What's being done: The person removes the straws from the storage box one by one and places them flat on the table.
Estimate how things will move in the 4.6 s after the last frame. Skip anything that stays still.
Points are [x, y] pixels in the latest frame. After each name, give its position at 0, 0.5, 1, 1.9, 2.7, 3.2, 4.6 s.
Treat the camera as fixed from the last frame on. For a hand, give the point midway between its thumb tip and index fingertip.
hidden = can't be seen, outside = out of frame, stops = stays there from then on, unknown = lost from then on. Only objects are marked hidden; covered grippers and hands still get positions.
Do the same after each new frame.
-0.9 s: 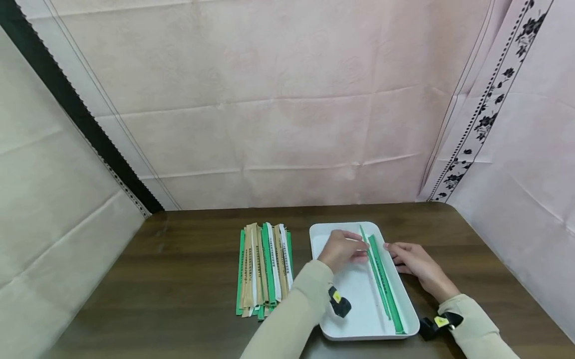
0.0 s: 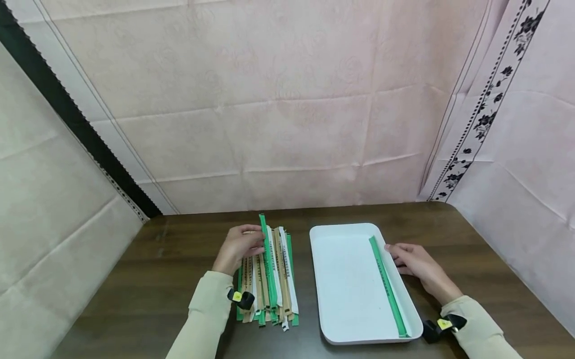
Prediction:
green paper-wrapped straw: [388, 285] [388, 285] [388, 285] [388, 285] [388, 285] [381, 275] [257, 258]
left hand: [262, 231] [257, 235] [290, 226] [368, 253] [373, 256] [368, 248] [252, 235]

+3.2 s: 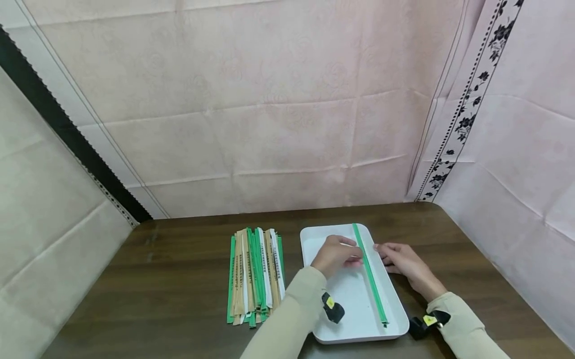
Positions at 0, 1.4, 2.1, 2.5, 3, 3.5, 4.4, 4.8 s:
green paper-wrapped straw: [370, 274] [248, 260] [256, 266] [256, 268] hidden hidden hidden hidden
left hand: [357, 248] [243, 238] [248, 243] [249, 246] [265, 236] [307, 268] stops

